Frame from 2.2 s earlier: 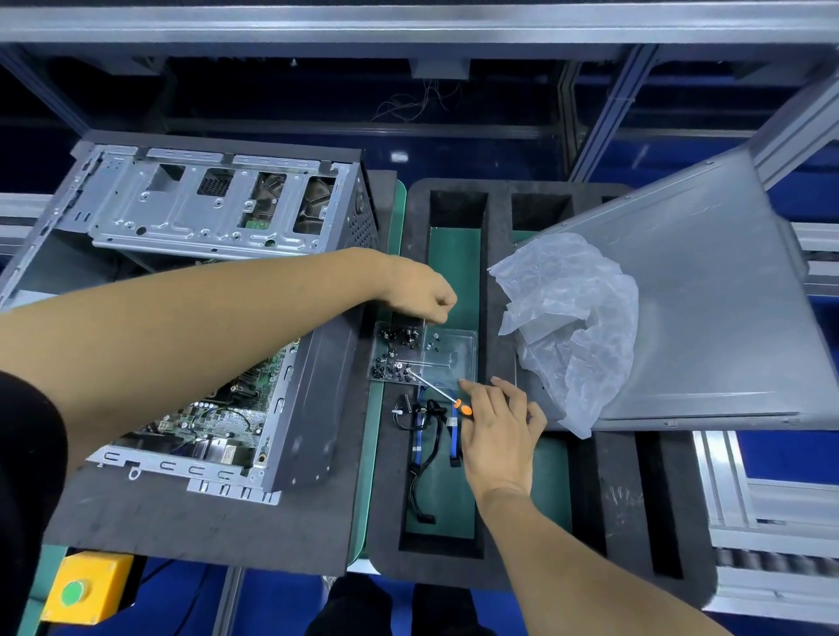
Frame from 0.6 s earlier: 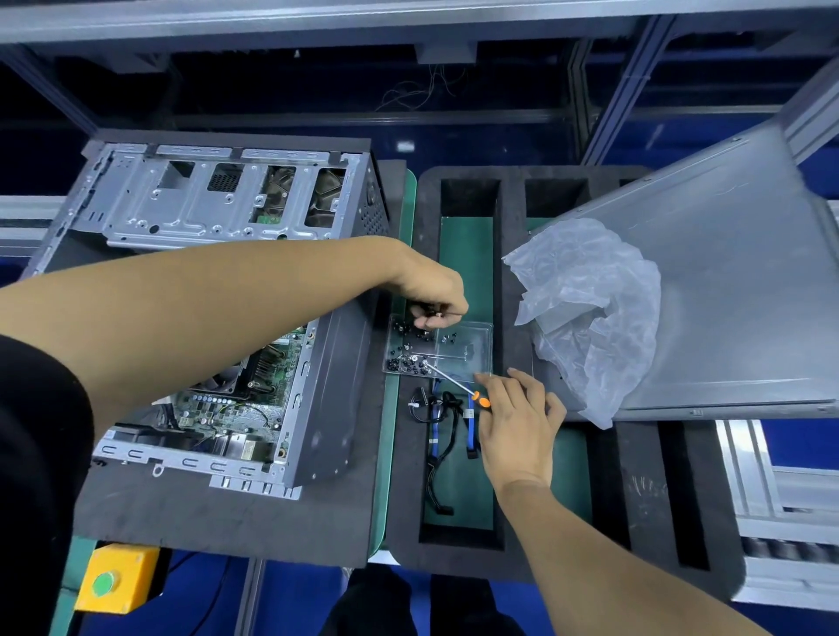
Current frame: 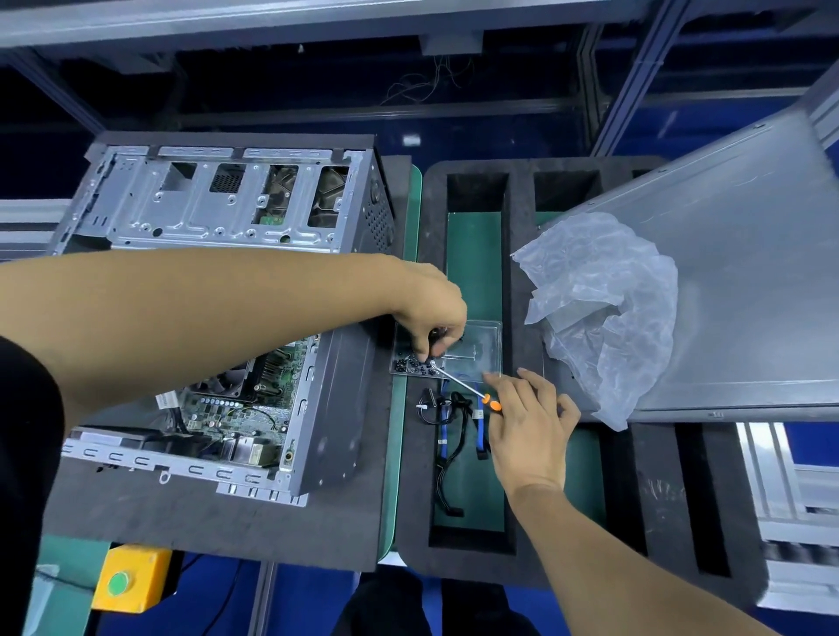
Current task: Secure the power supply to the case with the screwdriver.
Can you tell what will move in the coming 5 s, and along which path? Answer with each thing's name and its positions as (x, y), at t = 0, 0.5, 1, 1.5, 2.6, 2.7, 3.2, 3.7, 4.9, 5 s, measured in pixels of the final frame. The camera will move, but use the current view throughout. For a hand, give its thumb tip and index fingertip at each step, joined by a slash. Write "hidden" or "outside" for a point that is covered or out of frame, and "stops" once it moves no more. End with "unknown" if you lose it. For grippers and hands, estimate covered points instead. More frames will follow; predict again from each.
orange and black screwdriver: (492, 403) (492, 403) (493, 404) (491, 410) (490, 402) (491, 401) (502, 407) (506, 404) (21, 342) (26, 345)
left hand: (422, 360)/(429, 345) (417, 360)/(418, 346) (444, 326)/(421, 319) (463, 292)/(441, 293) (456, 297)/(437, 301) (456, 296)/(436, 300) (469, 282)/(448, 280) (406, 228)/(402, 235) (20, 270)/(13, 273) (15, 269)/(6, 279)
right hand: (503, 423)/(489, 381) (503, 424)/(488, 380) (505, 427)/(487, 380) (506, 414)/(495, 355) (498, 416)/(492, 361) (498, 414)/(493, 363) (513, 414)/(506, 378) (516, 427)/(513, 401) (66, 344)/(6, 349) (73, 346)/(8, 352)

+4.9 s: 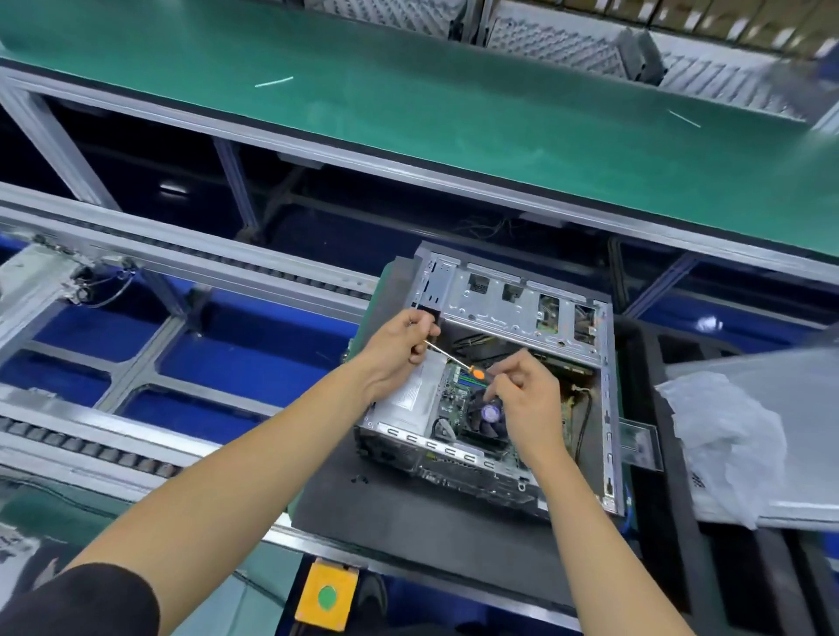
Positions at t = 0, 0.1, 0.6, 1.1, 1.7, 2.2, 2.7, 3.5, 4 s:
orange and black screwdriver: (478, 374) (477, 376) (481, 374) (492, 413) (492, 558) (481, 572) (479, 555) (472, 557) (476, 563)
left hand: (428, 324)/(431, 325) (426, 322)/(430, 328) (432, 325)/(433, 331) (435, 358)/(432, 366) (443, 485)/(453, 489) (435, 502)/(449, 488) (436, 499)/(430, 499) (446, 512)/(441, 507) (404, 516)/(416, 499)
right hand: (497, 381)/(490, 377) (498, 383)/(489, 379) (503, 385)/(496, 388) (508, 424)/(508, 438) (505, 577)/(505, 595) (489, 593)/(493, 610) (489, 576)/(492, 592) (482, 578)/(485, 591) (480, 586)/(483, 600)

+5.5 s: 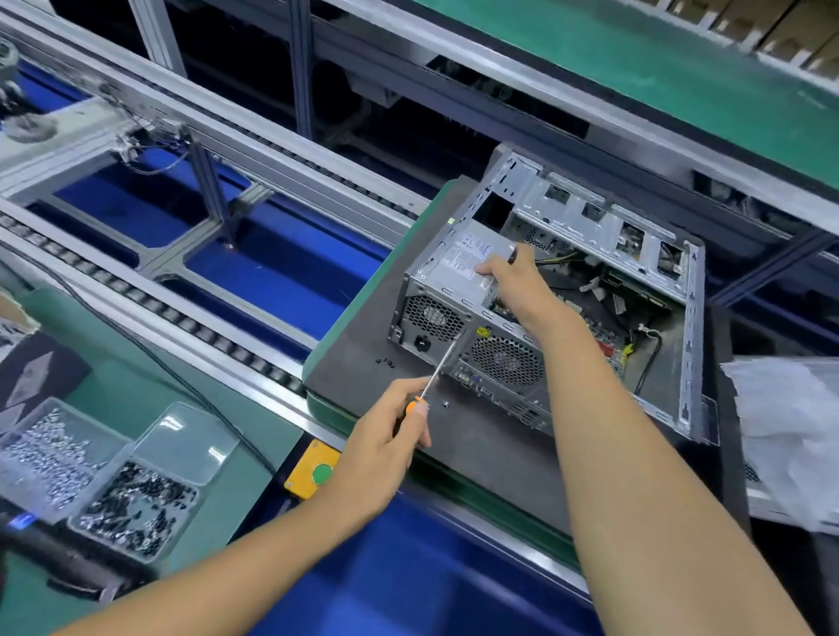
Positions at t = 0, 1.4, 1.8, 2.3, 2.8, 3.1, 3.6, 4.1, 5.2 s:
orange and black screwdriver: (417, 405) (434, 382) (434, 377) (437, 377) (437, 375) (442, 369) (436, 397) (430, 381) (440, 381)
left hand: (422, 403)/(438, 383) (434, 375)/(455, 365) (435, 372)/(431, 370) (425, 355)/(431, 373) (459, 375)/(436, 361) (438, 356)/(449, 354) (466, 380)/(456, 358) (435, 358)/(453, 356) (524, 249)/(495, 241)
right hand: (482, 267)/(504, 258) (483, 265)/(500, 252) (484, 264)/(503, 256) (483, 264)/(503, 256) (479, 263)/(500, 257) (502, 248)/(524, 237) (485, 390)/(499, 397) (407, 423)/(405, 424) (418, 404)/(429, 417)

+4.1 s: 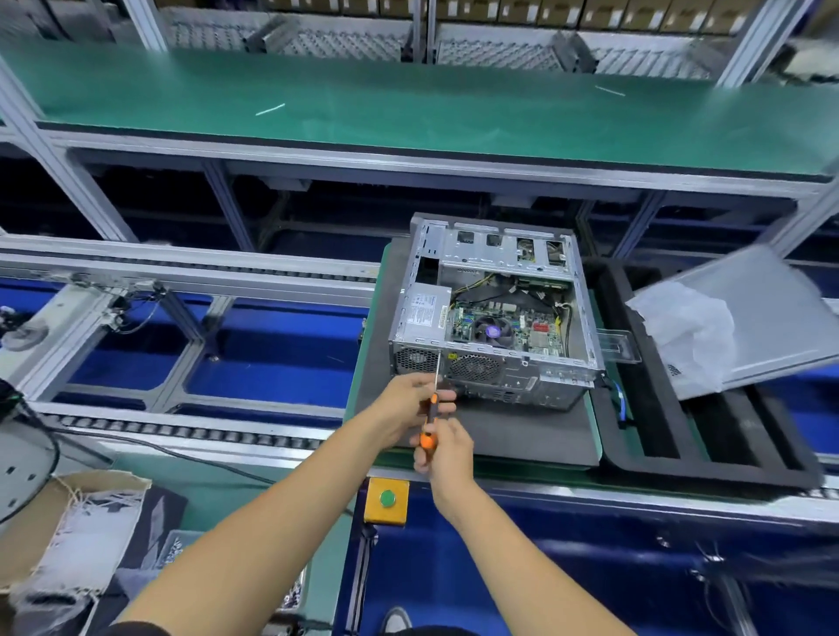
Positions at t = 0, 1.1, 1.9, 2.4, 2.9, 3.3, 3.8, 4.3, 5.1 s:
left hand: (430, 387)/(440, 381) (457, 293)/(436, 291) stops
right hand: (430, 435)/(428, 435) (431, 420)/(441, 425) (433, 416)/(428, 416) (437, 410)/(430, 414) (429, 410)/(433, 415) (431, 410)/(436, 414) (425, 418)/(433, 417) (425, 423)/(433, 424) (431, 418)/(424, 416)

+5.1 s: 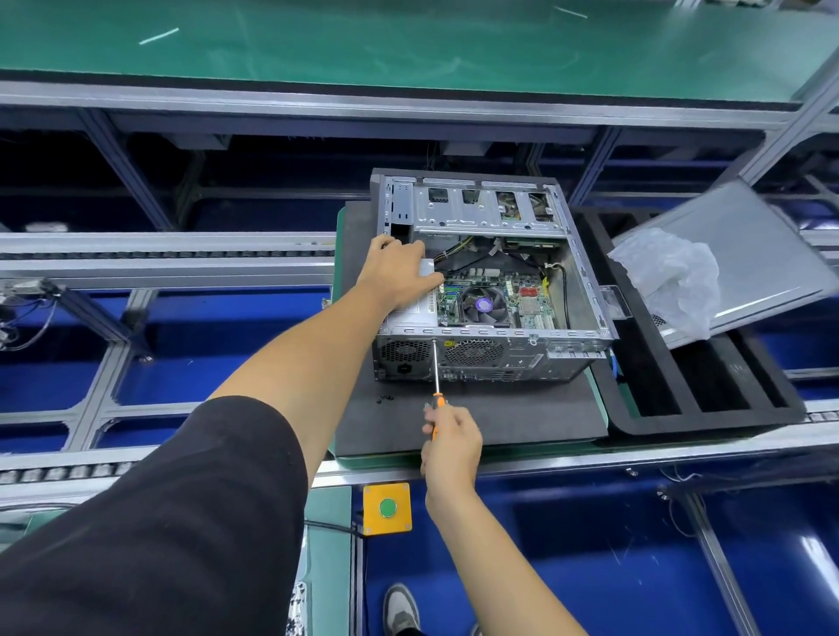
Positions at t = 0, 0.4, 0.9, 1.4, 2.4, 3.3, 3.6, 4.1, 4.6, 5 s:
right hand: (436, 421)/(427, 420) (439, 421)/(423, 422) (429, 414)/(420, 418) (442, 418)/(426, 420) (444, 416)/(439, 426) (434, 426)/(448, 423) (432, 419)/(426, 421) (430, 413)/(424, 422) (434, 417)/(435, 428) (437, 413)/(439, 422)

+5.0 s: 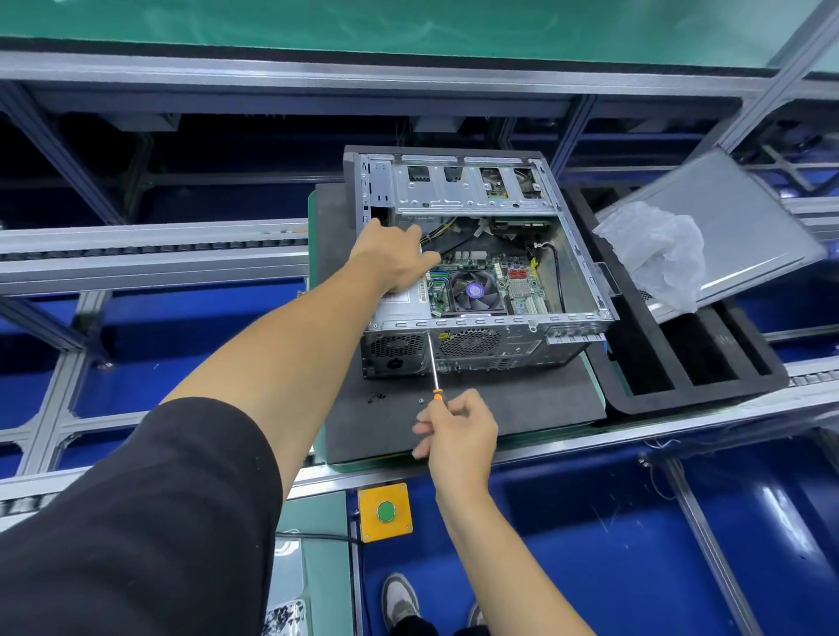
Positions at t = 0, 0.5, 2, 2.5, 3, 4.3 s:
orange and black screwdriver: (438, 396) (439, 394) (444, 405) (407, 417) (396, 417) (399, 414)
left hand: (429, 245)/(403, 249) (429, 243)/(404, 254) (422, 333)/(437, 350) (387, 348)/(402, 357) (384, 347)/(398, 358) (400, 237)/(377, 264)
right hand: (436, 412)/(439, 422) (430, 409)/(437, 413) (443, 416)/(428, 422) (408, 427)/(397, 434) (398, 426)/(392, 435) (398, 426)/(388, 432)

